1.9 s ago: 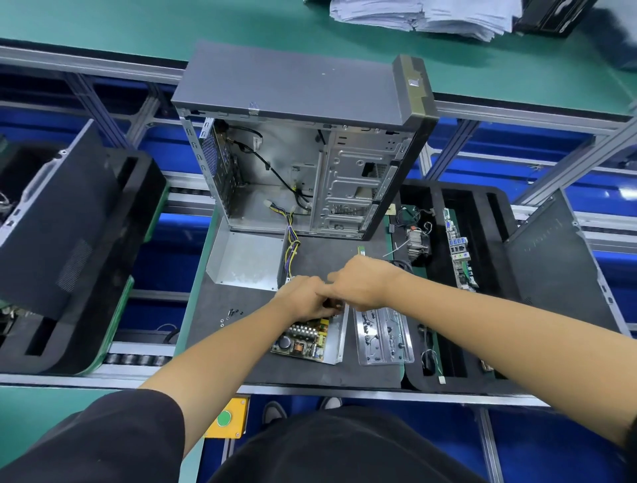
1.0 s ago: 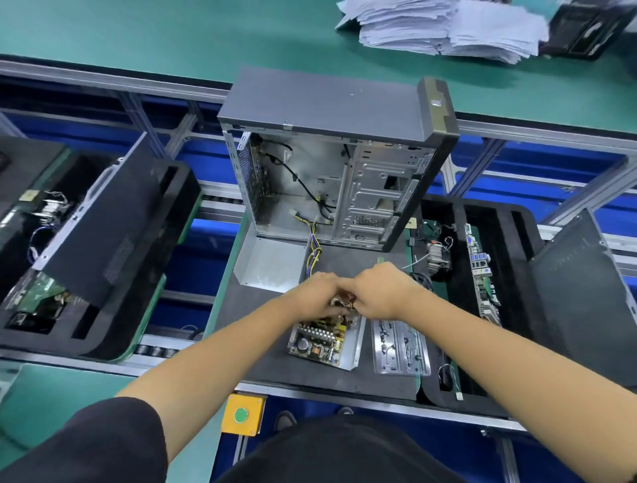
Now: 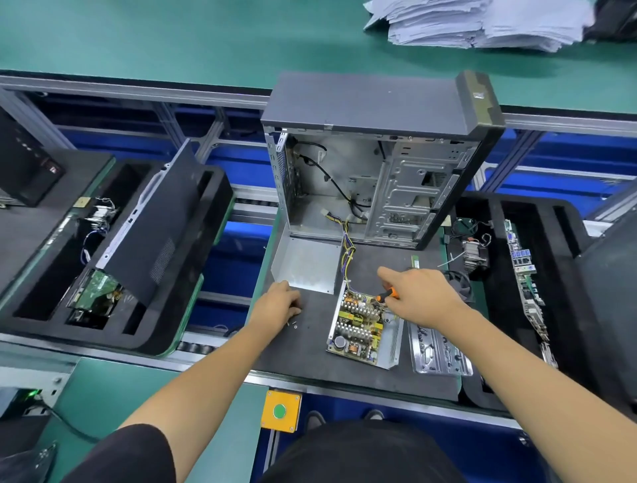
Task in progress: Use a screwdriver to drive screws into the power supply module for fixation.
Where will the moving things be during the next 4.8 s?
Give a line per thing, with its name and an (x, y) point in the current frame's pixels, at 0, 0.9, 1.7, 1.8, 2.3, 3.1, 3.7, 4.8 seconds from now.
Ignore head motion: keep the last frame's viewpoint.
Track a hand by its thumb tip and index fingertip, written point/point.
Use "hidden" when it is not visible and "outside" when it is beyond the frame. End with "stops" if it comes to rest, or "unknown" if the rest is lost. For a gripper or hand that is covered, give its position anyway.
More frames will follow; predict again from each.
orange and black screwdriver: (388, 294) (393, 292) (402, 300) (402, 300) (402, 302) (401, 303) (400, 307) (398, 332)
small screw: hidden (359, 309) (369, 318) (369, 319) (369, 320) (370, 323) (372, 327) hidden
left hand: (298, 306)/(296, 304) (354, 313)/(352, 310) (366, 322)/(363, 318) (365, 322)/(364, 318) (359, 317)/(362, 317) (359, 320)/(361, 320) (363, 326)/(371, 323) (368, 358)/(369, 347)
right hand: (392, 294)/(393, 288) (402, 294)/(402, 283) (412, 301)/(411, 291) (413, 301)/(412, 290) (414, 301)/(412, 293) (412, 301)/(411, 293) (412, 305)/(409, 296) (402, 331)/(402, 324)

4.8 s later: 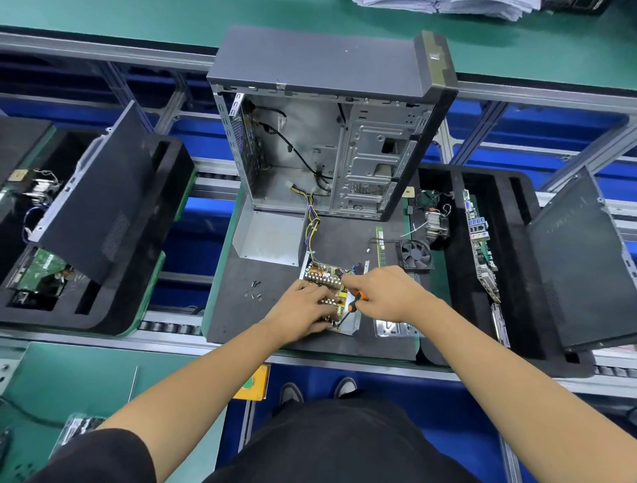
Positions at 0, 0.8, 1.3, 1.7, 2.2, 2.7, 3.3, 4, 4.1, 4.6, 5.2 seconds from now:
orange and black screwdriver: (356, 298) (355, 305) (354, 306) (352, 306) (347, 306) (344, 311) (343, 309) (334, 313) stops
left hand: (330, 325)/(331, 316) (330, 327)/(329, 315) (330, 328)/(329, 315) (328, 333)/(327, 318) (336, 328)/(335, 314) (343, 319)/(339, 307) (344, 320)/(350, 304) (346, 322)/(345, 308) (348, 322)/(338, 312) (342, 321)/(333, 310) (337, 328)/(335, 310)
right hand: (361, 297)/(360, 290) (361, 301)/(359, 295) (359, 302)/(359, 297) (357, 305)/(354, 300) (344, 307)/(343, 296) (349, 307)/(332, 297) (344, 305)/(333, 293) (343, 307)/(349, 295) (340, 306)/(345, 291) (338, 310)/(342, 294) (348, 304)/(335, 301)

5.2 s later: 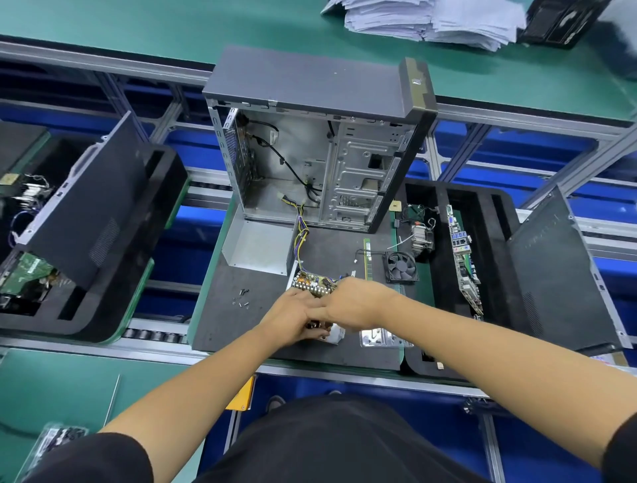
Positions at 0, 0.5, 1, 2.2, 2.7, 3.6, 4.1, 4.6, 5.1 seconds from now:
orange and black screwdriver: (321, 324) (320, 325) (320, 323) (318, 281) (309, 269) (303, 266) (282, 264) stops
small screw: hidden hidden hidden hidden hidden (251, 301) (267, 297) (269, 299) (272, 299)
left hand: (323, 336)/(321, 318) (325, 339)/(323, 323) (330, 333)/(321, 320) (231, 297)/(228, 291) (237, 302)/(232, 299) (245, 300)/(246, 300) (266, 303)/(264, 297) (267, 305)/(268, 298) (265, 302)/(271, 299)
right hand: (333, 312)/(321, 309) (331, 313)/(321, 310) (326, 319)/(328, 308) (319, 282)/(316, 275) (312, 269)/(312, 263) (305, 268)/(302, 261) (293, 260)/(293, 253) (293, 261)/(294, 257) (299, 260)/(297, 255)

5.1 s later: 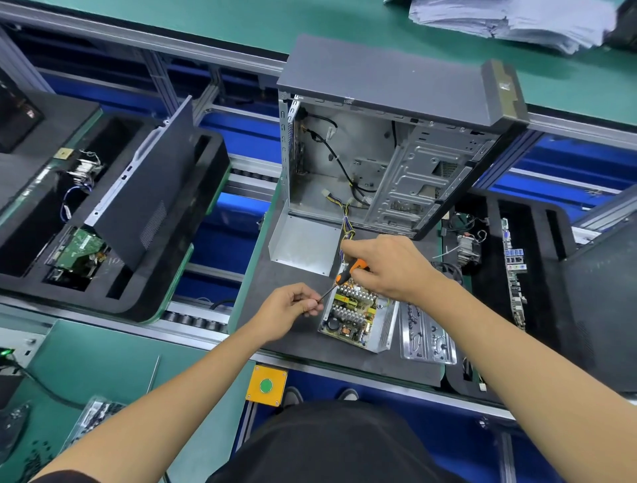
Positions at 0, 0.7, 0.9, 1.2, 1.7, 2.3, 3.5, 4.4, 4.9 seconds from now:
orange and black screwdriver: (345, 274) (343, 279) (340, 284) (343, 294) (366, 325) (348, 331) (331, 329) (327, 323) (321, 318)
small screw: (320, 301) (318, 299) (316, 304) (318, 314) (338, 342) (332, 339) hidden hidden hidden
left hand: (311, 303)/(318, 301) (310, 305)/(315, 301) (311, 306)/(314, 302) (313, 317)/(315, 317) (335, 347)/(336, 345) (330, 345)/(330, 341) (328, 341)/(317, 334) (331, 328)/(322, 313) (329, 327)/(325, 307)
right hand: (361, 267)/(360, 263) (355, 275)/(358, 271) (353, 279)/(355, 273) (353, 288)/(354, 281) (371, 317)/(372, 313) (354, 323)/(349, 320) (341, 317)/(338, 317) (323, 327)/(324, 312) (318, 322)/(308, 304)

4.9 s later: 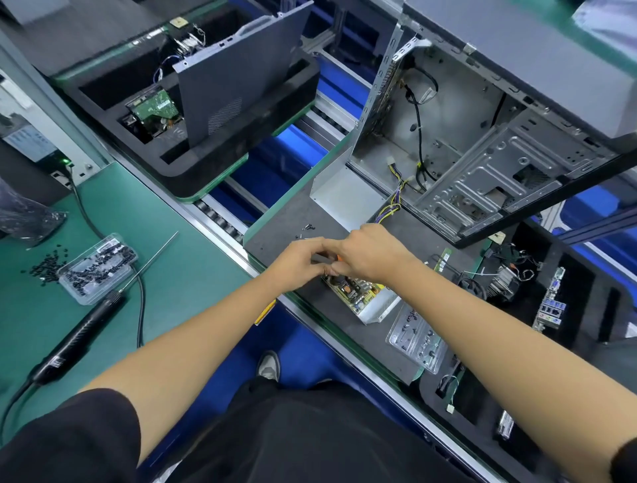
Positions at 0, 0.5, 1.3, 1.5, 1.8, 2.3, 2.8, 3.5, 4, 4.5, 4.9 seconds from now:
left hand: (335, 273)/(340, 254) (342, 276)/(350, 257) (335, 279)/(333, 262) (336, 274)/(347, 262) (339, 279)/(340, 262) (339, 281)/(348, 261) (333, 281)/(331, 266) (331, 273)/(331, 261) (333, 277)/(335, 260) (335, 276)/(334, 262) (335, 274)/(339, 264)
right hand: (327, 260)/(326, 241) (331, 259)/(325, 240) (329, 256)/(332, 244) (329, 260)/(323, 239) (330, 260)/(340, 246) (334, 257)/(337, 244) (326, 266)/(330, 254) (327, 259)/(332, 246) (331, 261)/(326, 243) (334, 263)/(325, 250) (326, 258)/(327, 239)

